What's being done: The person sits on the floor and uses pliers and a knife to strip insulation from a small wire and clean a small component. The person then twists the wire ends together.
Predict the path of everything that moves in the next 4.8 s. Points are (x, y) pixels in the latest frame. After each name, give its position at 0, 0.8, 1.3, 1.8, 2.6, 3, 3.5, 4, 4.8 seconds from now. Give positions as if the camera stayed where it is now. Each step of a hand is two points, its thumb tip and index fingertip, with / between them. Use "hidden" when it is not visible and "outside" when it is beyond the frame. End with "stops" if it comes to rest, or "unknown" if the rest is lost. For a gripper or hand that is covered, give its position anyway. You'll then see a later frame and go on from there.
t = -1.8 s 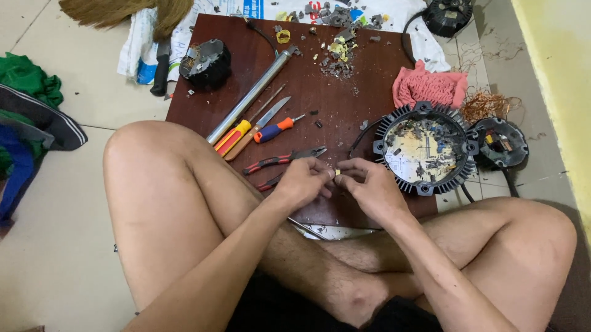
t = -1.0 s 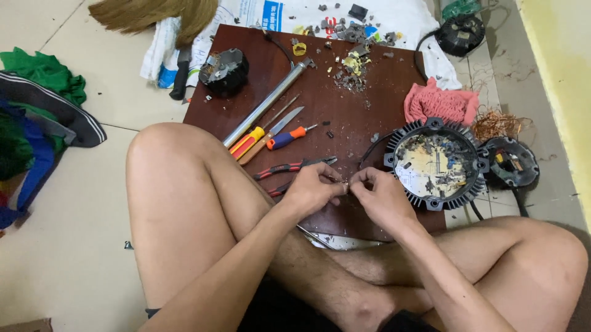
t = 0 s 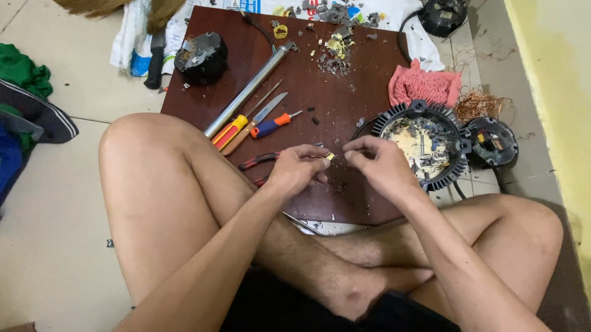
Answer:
wooden-handled knife: (254, 124) (254, 124) (254, 124) (254, 124) (254, 112) (264, 131) (327, 137) (323, 229) (313, 237)
small copper wire coil with yellow tape: (330, 157) (338, 160) (340, 160) (341, 155) (346, 183) (349, 180) stops
left hand: (327, 165)/(325, 156) (332, 166)/(332, 157) (334, 171)/(331, 157) (334, 164)/(332, 158) (256, 136)/(244, 122) (252, 141)/(246, 137) (317, 140)/(327, 156) (340, 192)/(342, 201) (339, 194)/(343, 209)
right hand: (350, 157)/(346, 150) (342, 160)/(338, 153) (347, 162)/(346, 155) (350, 153)/(344, 153) (356, 171)/(344, 183) (358, 171)/(352, 181) (362, 173)/(352, 173) (360, 176)/(351, 167) (359, 178)/(351, 168)

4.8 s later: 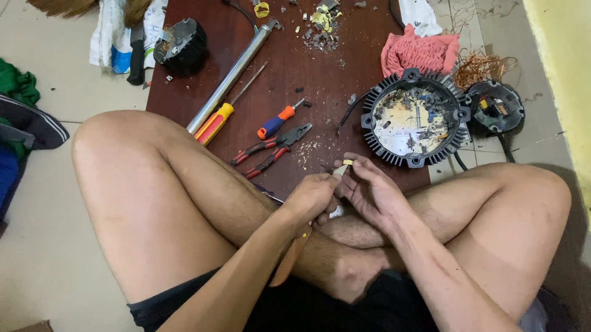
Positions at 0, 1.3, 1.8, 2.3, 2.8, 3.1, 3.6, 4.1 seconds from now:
wooden-handled knife: (307, 229) (305, 231) (308, 235) (312, 237) (322, 240) (336, 249) (340, 258) (311, 236)
left hand: (335, 180)/(341, 195) (335, 176)/(340, 192) (333, 177)/(340, 194) (332, 176)/(342, 192) (334, 181)/(342, 192) (338, 181)/(349, 196) (341, 185)/(349, 196) (329, 170)/(338, 187)
right hand: (355, 161)/(347, 151) (356, 160)/(349, 152) (353, 164)/(351, 161) (354, 166)/(355, 165) (353, 167)/(355, 169) (351, 167)/(352, 171) (349, 172)/(350, 172) (363, 163)/(369, 168)

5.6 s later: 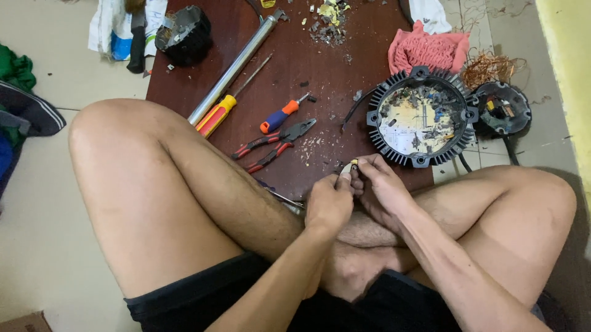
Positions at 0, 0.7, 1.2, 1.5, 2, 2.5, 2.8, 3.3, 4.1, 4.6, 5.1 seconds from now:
wooden-handled knife: (344, 175) (321, 127) (314, 159) (325, 160) (324, 165) (324, 163) (320, 156) (323, 146) (314, 162) (312, 164) (313, 168)
small copper wire coil with yellow tape: (355, 163) (361, 156) (367, 155) (365, 154) (364, 157) (363, 157) (362, 156) (360, 152) (343, 163) (338, 167) (340, 170)
left hand: (345, 178)/(351, 190) (345, 116)/(350, 104) (359, 151)/(365, 148) (361, 157)/(369, 147) (357, 159)/(364, 151) (357, 157)/(367, 150) (353, 148)/(361, 142) (357, 162)/(351, 143) (339, 167)/(341, 162) (331, 169)/(331, 167) (337, 174)/(338, 163)
right hand: (358, 158)/(358, 161) (371, 155)/(362, 156) (375, 151)/(370, 153) (376, 147)/(368, 153) (369, 153)/(368, 156) (372, 151)/(364, 152) (372, 150)/(369, 156) (368, 153)/(362, 146) (350, 159)/(347, 165) (340, 165)/(339, 172) (346, 168)/(337, 171)

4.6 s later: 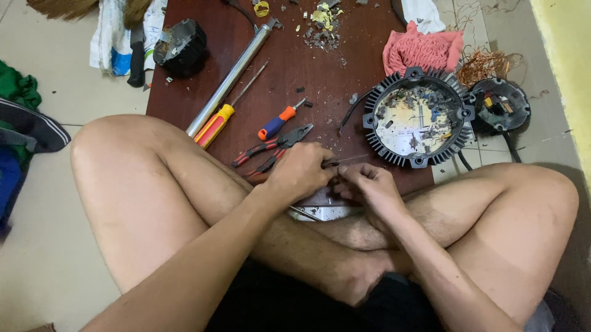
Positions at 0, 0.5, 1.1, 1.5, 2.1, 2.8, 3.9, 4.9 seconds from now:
wooden-handled knife: (312, 169) (313, 173) (320, 158) (319, 154) (318, 162) (324, 158) (326, 155) (304, 145)
small copper wire coil with yellow tape: (338, 171) (341, 174) (353, 158) (351, 158) (343, 164) (351, 160) (356, 153) (337, 131)
left hand: (331, 173)/(331, 171) (338, 178)/(339, 167) (351, 158)/(352, 150) (346, 161)/(349, 154) (341, 171)/(340, 164) (347, 160)/(338, 150) (352, 153)/(346, 147) (338, 128)/(333, 127)
right hand: (340, 169)/(340, 175) (347, 172)/(338, 175) (363, 168)/(361, 167) (380, 142)/(345, 163) (352, 165)/(348, 168) (361, 160)/(357, 163) (363, 156)/(348, 161) (360, 162)/(357, 165)

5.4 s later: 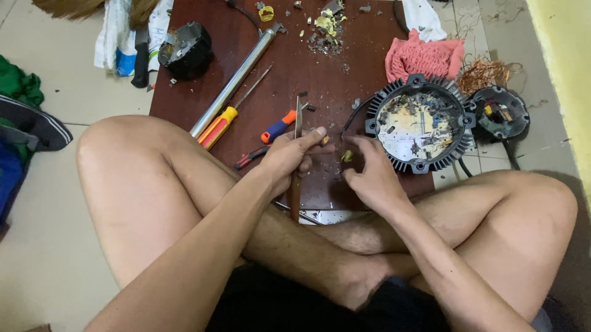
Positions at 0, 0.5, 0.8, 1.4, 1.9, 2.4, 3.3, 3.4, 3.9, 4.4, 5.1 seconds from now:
wooden-handled knife: (297, 155) (305, 161) (295, 142) (251, 135) stops
small copper wire coil with yellow tape: (325, 139) (339, 147) (347, 148) (327, 155) (335, 158) (332, 148) (329, 145) (329, 146) (330, 149) (327, 155) (331, 160)
left hand: (321, 130)/(315, 141) (338, 149)/(335, 148) (317, 145)/(308, 138) (320, 163)/(327, 153) (328, 165)/(330, 156) (323, 151)/(325, 141) (319, 145)/(323, 141) (321, 144)/(323, 142) (326, 149)/(324, 144) (326, 155)/(318, 152) (328, 161)/(325, 160)
right hand: (348, 171)/(347, 139) (345, 146)/(337, 137) (349, 146)/(345, 143) (332, 158)/(326, 157) (335, 156)/(334, 155) (341, 146)/(338, 143) (339, 153)/(335, 144) (338, 155)/(334, 146) (337, 156)/(337, 159) (334, 163)/(337, 162) (338, 159)/(330, 157)

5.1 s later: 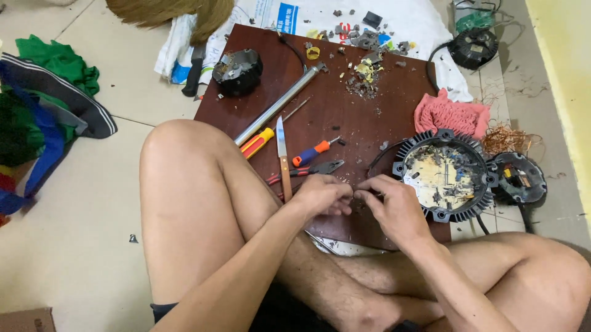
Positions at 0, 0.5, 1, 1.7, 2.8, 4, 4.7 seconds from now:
small copper wire coil with yellow tape: (355, 193) (361, 197) (361, 192) (370, 187) (372, 175) (369, 192) (368, 193)
left hand: (351, 193)/(347, 192) (360, 208)/(353, 200) (353, 187)/(351, 186) (367, 197)/(365, 192) (367, 185)/(351, 179) (363, 193)/(351, 185) (355, 208)/(349, 204)
right hand: (363, 193)/(356, 189) (370, 192)/(368, 193) (364, 190)/(360, 196) (398, 163)/(392, 168) (425, 160)/(419, 169) (377, 191)/(380, 210) (396, 179)/(388, 188)

